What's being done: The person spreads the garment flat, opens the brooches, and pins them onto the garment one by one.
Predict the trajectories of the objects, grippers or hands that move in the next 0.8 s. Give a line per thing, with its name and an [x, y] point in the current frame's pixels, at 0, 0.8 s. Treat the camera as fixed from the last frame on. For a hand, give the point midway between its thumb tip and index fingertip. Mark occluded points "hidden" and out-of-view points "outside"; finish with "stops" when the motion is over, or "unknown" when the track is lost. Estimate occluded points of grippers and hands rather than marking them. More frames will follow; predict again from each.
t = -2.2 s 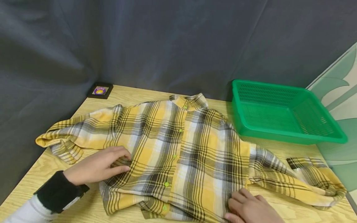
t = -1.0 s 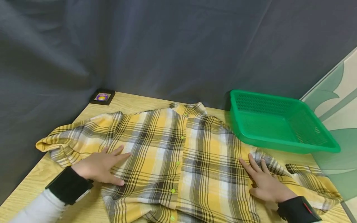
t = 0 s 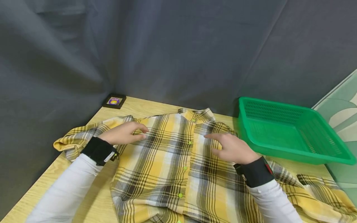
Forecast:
left hand: [151, 134] [131, 118]
right hand: [211, 142] [194, 139]

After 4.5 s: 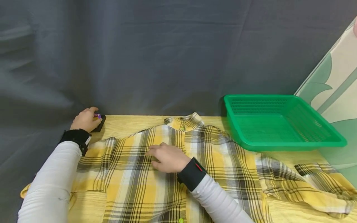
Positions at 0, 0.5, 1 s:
round purple and yellow brooch: [97, 116] [114, 119] [143, 120]
left hand: [102, 115] [123, 116] [150, 116]
right hand: [153, 158] [145, 158] [155, 147]

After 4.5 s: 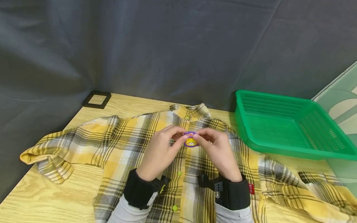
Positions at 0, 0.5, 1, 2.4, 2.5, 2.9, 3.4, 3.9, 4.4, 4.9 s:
round purple and yellow brooch: [191, 139] [189, 139] [186, 138] [185, 140] [184, 140] [177, 134] [172, 122] [172, 115] [165, 119] [162, 128]
left hand: [192, 136] [192, 138] [191, 139] [188, 138] [188, 138] [180, 132] [175, 120] [175, 113] [168, 118] [164, 127]
right hand: [197, 136] [195, 135] [193, 135] [189, 136] [190, 136] [195, 127] [198, 117] [197, 111] [190, 119] [183, 131]

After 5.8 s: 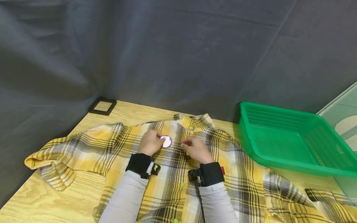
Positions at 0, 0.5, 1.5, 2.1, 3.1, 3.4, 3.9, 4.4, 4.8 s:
round purple and yellow brooch: [166, 141] [167, 142] [170, 140] [173, 143] [172, 140] stops
left hand: [168, 139] [175, 142] [177, 141] stops

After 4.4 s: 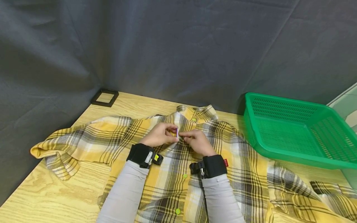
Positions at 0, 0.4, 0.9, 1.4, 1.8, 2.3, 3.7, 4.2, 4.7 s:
right hand: [186, 136] [186, 135] [187, 136] [186, 136] [185, 135] [182, 135] [183, 136] [187, 134] [198, 132]

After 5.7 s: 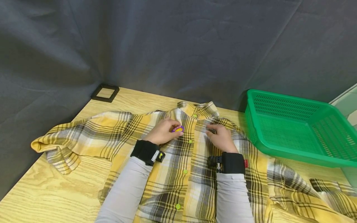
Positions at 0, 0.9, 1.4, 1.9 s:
left hand: [186, 130] [167, 122] [169, 123] [188, 111]
right hand: [211, 128] [211, 129] [211, 131] [212, 120]

